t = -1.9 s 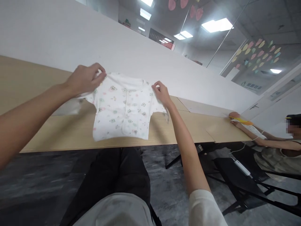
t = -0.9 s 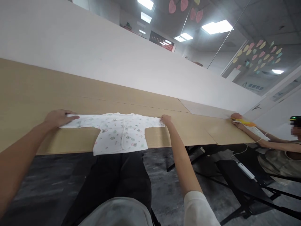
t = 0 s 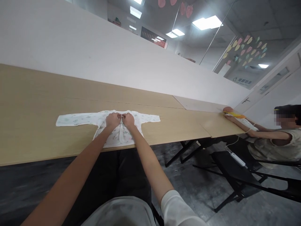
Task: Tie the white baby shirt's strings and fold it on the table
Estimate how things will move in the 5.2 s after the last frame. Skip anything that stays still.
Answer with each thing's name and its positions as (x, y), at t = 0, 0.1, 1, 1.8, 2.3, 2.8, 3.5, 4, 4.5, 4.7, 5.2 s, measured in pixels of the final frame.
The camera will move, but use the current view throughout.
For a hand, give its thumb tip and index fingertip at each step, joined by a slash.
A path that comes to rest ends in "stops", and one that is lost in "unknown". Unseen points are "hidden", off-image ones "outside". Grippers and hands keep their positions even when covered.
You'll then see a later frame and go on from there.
left hand: (120, 117)/(120, 116) (120, 117)/(121, 116) (119, 117)/(120, 117) (119, 117)/(120, 116) (121, 117)/(121, 117) (121, 121)/(120, 123) (121, 122)/(120, 123) (122, 122)/(120, 123) (121, 124)/(121, 125) (119, 124)/(121, 125) (118, 126)/(119, 130)

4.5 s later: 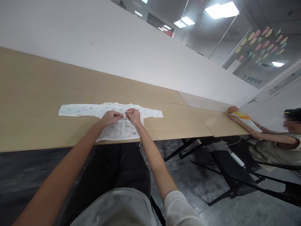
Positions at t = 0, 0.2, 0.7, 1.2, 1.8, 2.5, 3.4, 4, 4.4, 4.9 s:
left hand: (123, 117)/(123, 118) (122, 117)/(123, 118) (120, 119)/(121, 123) (124, 123)/(123, 123) (123, 122)/(122, 123) (124, 122)/(124, 123) (123, 122)/(124, 123) (123, 109)/(126, 110) (122, 109)/(122, 107) (123, 110)/(124, 109)
right hand: (125, 113)/(126, 112) (122, 114)/(125, 113) (125, 115)/(126, 113) (124, 122)/(127, 124) (126, 124)/(127, 125) (121, 126)/(126, 125) (126, 121)/(129, 124) (125, 106)/(127, 112) (124, 110)/(125, 109) (127, 110)/(125, 110)

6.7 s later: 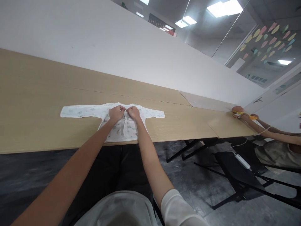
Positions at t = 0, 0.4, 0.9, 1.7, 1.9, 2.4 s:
left hand: (124, 109)/(125, 109) (122, 111)/(123, 111) (124, 116)/(125, 116) stops

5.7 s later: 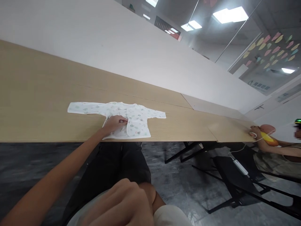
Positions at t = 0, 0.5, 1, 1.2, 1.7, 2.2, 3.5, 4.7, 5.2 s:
white patterned baby shirt: (127, 120) (128, 119) (126, 119) (127, 119) (126, 119) (126, 120) (127, 120) (127, 121) (129, 88)

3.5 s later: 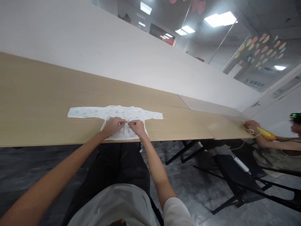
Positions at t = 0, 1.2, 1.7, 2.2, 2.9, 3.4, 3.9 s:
white patterned baby shirt: (125, 123) (125, 124) (126, 92) (124, 121) stops
left hand: (124, 123)/(127, 123) (104, 111)/(101, 109) (97, 84)/(90, 80) unknown

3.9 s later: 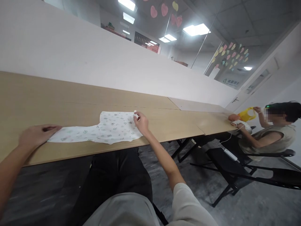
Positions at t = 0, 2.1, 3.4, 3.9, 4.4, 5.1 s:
right hand: (136, 116)/(134, 114) (115, 177)/(113, 177) (140, 135)/(137, 134) (137, 116)/(135, 116) (135, 119)/(134, 119) (135, 119)/(133, 119)

